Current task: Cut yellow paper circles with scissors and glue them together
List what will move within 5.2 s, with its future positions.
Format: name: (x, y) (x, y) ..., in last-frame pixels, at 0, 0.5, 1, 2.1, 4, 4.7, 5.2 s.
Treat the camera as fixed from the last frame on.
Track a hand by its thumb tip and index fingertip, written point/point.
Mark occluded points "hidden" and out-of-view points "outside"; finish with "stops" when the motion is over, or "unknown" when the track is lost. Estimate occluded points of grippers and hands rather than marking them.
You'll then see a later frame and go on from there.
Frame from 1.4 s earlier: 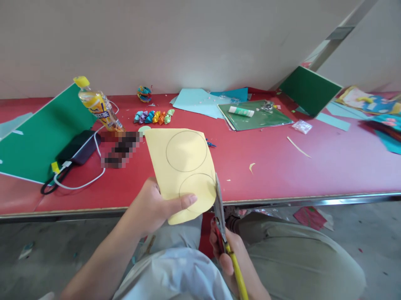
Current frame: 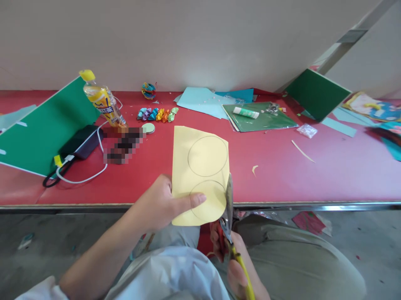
yellow paper sheet with drawn circles: (200, 172) (200, 170) (196, 169) (208, 161) (209, 173) (210, 177) (213, 174)
large scissors with red and yellow handles: hidden (227, 234) (225, 234) (219, 234) (220, 236) (217, 235) (212, 236)
left hand: (208, 194)/(205, 189) (202, 195)/(204, 186) (191, 195)/(189, 186) (193, 195)/(196, 175) (203, 198)/(207, 201) (196, 196)/(202, 192) (198, 189)/(196, 204)

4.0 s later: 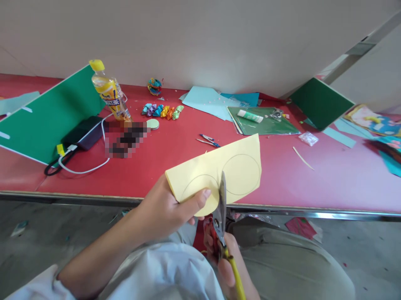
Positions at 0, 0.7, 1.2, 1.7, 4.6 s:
yellow paper sheet with drawn circles: (217, 171) (218, 175) (221, 172) (229, 182) (234, 199)
large scissors with red and yellow handles: (221, 233) (219, 233) (213, 233) (219, 230) (222, 234)
left hand: (211, 194)/(214, 198) (205, 192)/(209, 189) (205, 186)/(201, 201) (212, 197)/(205, 210) (218, 196)/(194, 215)
right hand: (230, 271)/(203, 245) (224, 260)/(212, 256) (221, 271)/(197, 230) (212, 254)/(209, 212) (202, 240)/(203, 231)

